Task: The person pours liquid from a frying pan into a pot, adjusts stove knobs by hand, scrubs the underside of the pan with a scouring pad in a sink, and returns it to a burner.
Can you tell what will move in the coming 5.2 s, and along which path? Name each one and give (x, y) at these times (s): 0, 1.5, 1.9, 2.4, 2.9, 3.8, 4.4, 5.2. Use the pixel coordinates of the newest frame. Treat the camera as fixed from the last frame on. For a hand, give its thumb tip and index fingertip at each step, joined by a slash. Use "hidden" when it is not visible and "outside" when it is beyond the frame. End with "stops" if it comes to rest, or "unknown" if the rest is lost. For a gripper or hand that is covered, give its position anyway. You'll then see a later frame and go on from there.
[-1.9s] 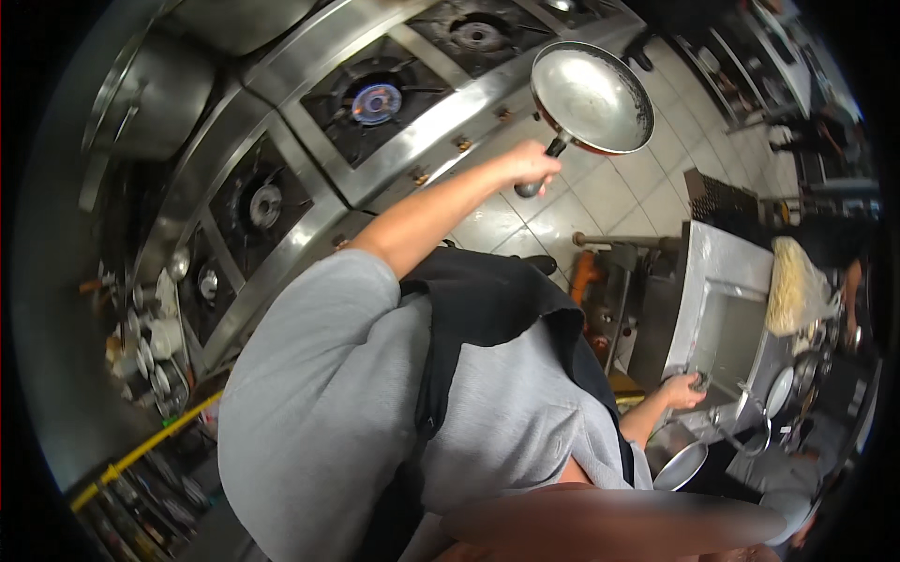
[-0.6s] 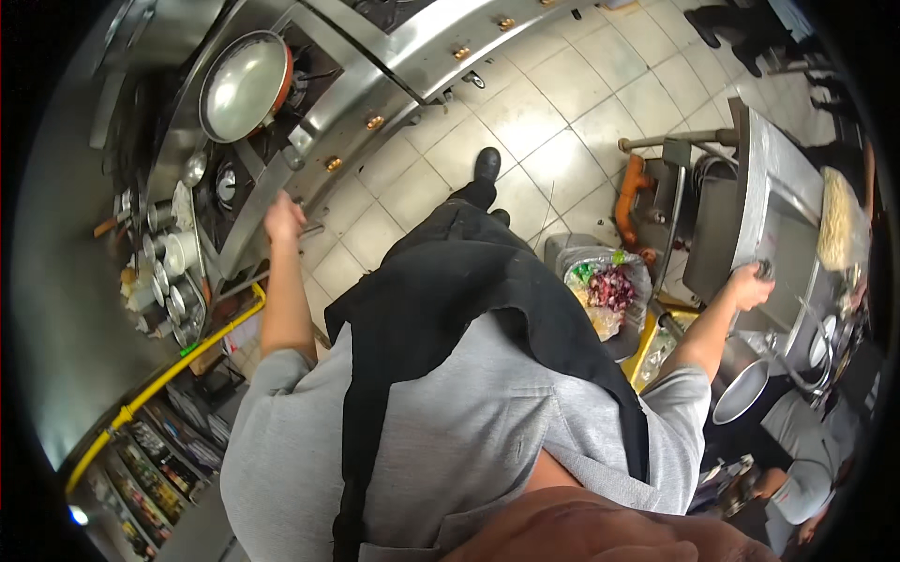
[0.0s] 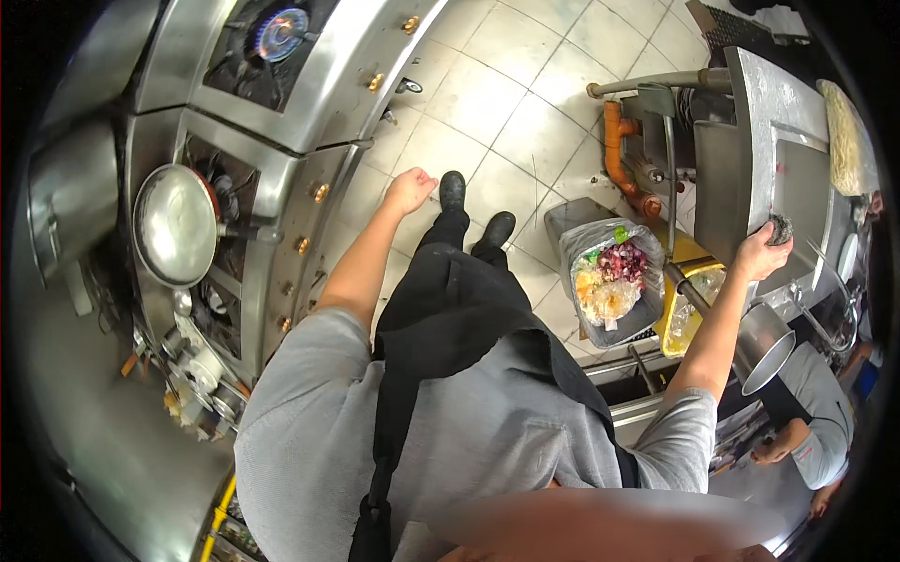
plain silver frying pan: hidden (389, 107) (395, 90) (523, 67) (555, 66) (550, 30) outside outside
steel wool scouring pad: (778, 229) (791, 258) (791, 257) (778, 239) (774, 221) (770, 244) (772, 279) hidden
left hand: (434, 182)/(423, 185) (405, 104)/(385, 108) (410, 78)/(408, 83) (513, 138)/(505, 141) (498, 186)/(485, 190) (507, 98)/(496, 94) (513, 2)/(504, 4) outside
right hand: (770, 220)/(791, 237) (781, 246)/(796, 262) (782, 245)/(798, 261) (771, 230)/(789, 247) (766, 217)/(787, 231) (763, 235)/(782, 250) (766, 273)/(781, 285) unknown

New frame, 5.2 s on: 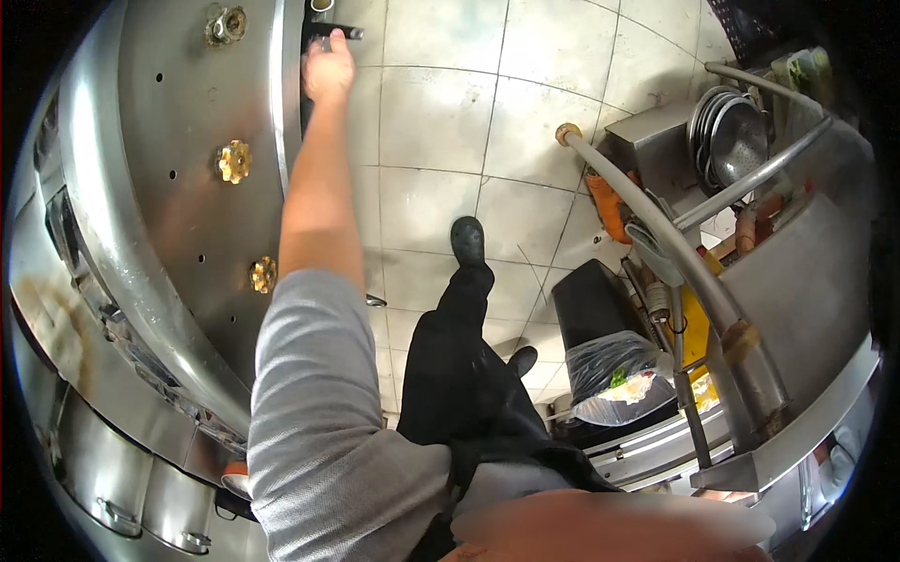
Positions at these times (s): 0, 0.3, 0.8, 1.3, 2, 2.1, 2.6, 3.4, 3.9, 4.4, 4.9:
large frying pan with worn orange underside: hidden hidden hidden hidden (353, 337) (353, 337) (342, 284) (453, 403) (474, 478) (189, 466) (182, 413)
steel wool scouring pad: hidden hidden hidden (762, 462) (784, 424) (789, 420) (791, 445) (774, 429) (777, 414) (775, 415) (772, 428)
left hand: (327, 40)/(308, 51) (300, 92)/(287, 109) (314, 92)/(304, 109) (469, 226)/(456, 216) (408, 338)/(397, 329) (390, 335)/(375, 330) (348, 278)/(355, 284) (458, 457)/(463, 452) (469, 496)/(463, 495) (310, 497)/(294, 489) (267, 467)/(257, 467)

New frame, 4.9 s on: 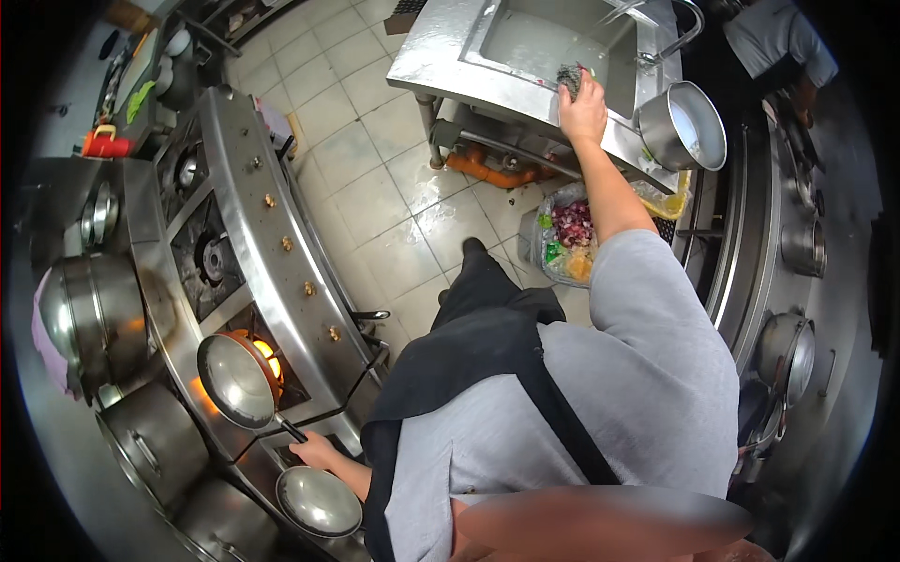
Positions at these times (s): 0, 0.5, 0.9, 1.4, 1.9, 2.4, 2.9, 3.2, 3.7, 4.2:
steel wool scouring pad: (571, 79) (584, 70) (578, 55) (613, 66) (619, 52) (619, 54) (563, 86) stops
left hand: (304, 433)/(299, 443) (266, 418)/(258, 432) (278, 329)/(274, 333) (336, 321)/(331, 327) (359, 334)/(355, 343) (360, 330)/(357, 337) (391, 319)/(387, 322) (391, 323)/(388, 324) (398, 334)/(395, 334) (402, 333)/(399, 333)
right hand: (561, 87)/(584, 73) (578, 60)/(587, 63) (587, 44)/(584, 52) (617, 51)/(620, 61) (634, 42)/(625, 41) (627, 45)/(620, 44) (562, 90)/(570, 79) (562, 92)/(567, 84) (558, 90)/(562, 92) (555, 90)/(558, 96)

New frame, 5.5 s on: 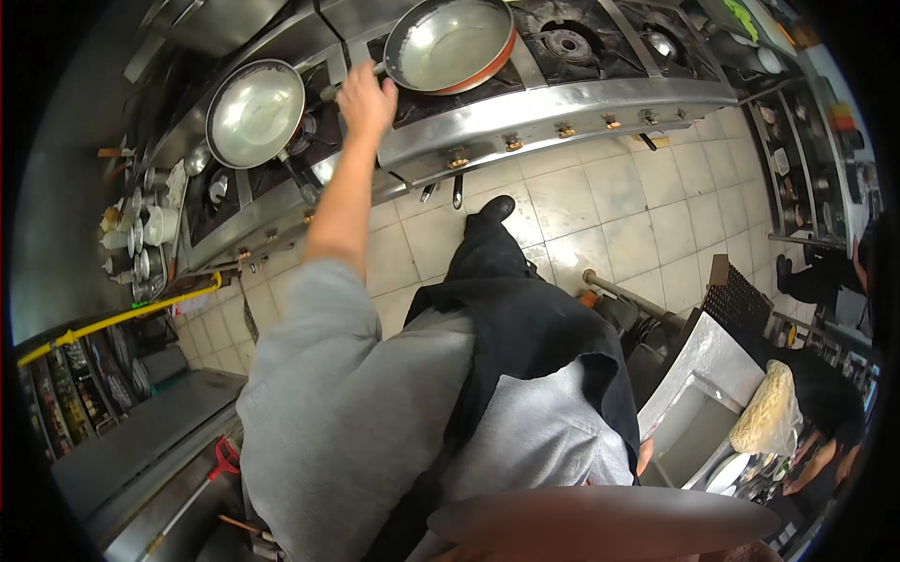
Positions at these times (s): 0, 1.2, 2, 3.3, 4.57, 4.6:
large frying pan with worn orange underside: (450, 44) (423, 44) stops
left hand: (390, 87)/(376, 71) (452, 130)/(451, 134) (447, 206)/(440, 219) (460, 159)/(457, 167) stops
right hand: (659, 433)/(653, 420) (649, 433)/(643, 424) (644, 430)/(637, 422) (652, 432)/(648, 442) stops

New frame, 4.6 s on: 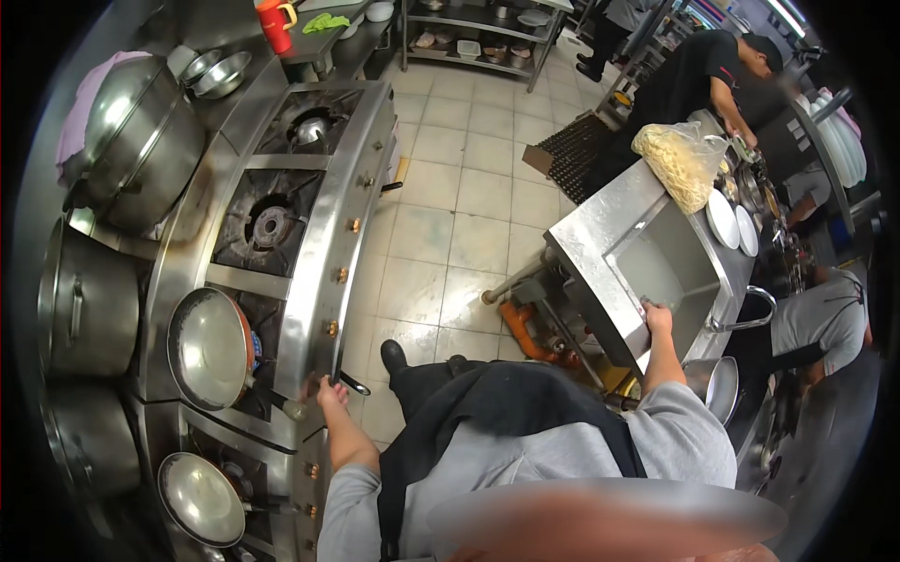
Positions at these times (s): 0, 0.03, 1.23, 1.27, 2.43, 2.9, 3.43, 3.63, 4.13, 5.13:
left hand: (325, 372)/(332, 379) (324, 372)/(332, 379) (323, 373)/(330, 380) (323, 373)/(330, 380) (322, 373)/(329, 379) (322, 373)/(331, 377) (326, 375)/(330, 376) (328, 373)/(332, 377) (325, 373)/(330, 376) (268, 348)/(278, 357)

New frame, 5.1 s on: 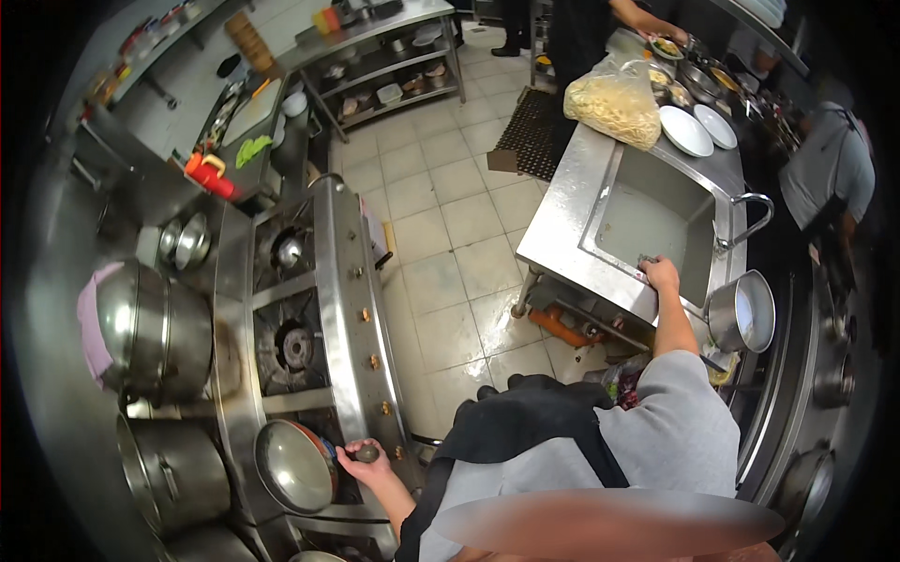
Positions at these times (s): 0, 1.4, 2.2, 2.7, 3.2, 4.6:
large frying pan with worn orange underside: (297, 465) (573, 192) (593, 197) stops
steel wool scouring pad: (648, 263) (690, 256) (736, 245) (642, 189) (650, 178) (629, 224)
left hand: (336, 448)/(346, 451) (510, 221)/(495, 216) (534, 219)/(517, 214) stops
right hand: (644, 265)/(655, 261) (699, 254)/(698, 251) (724, 249)/(736, 242) (628, 195)/(643, 187) (629, 178)/(643, 174) (627, 224)/(644, 221)

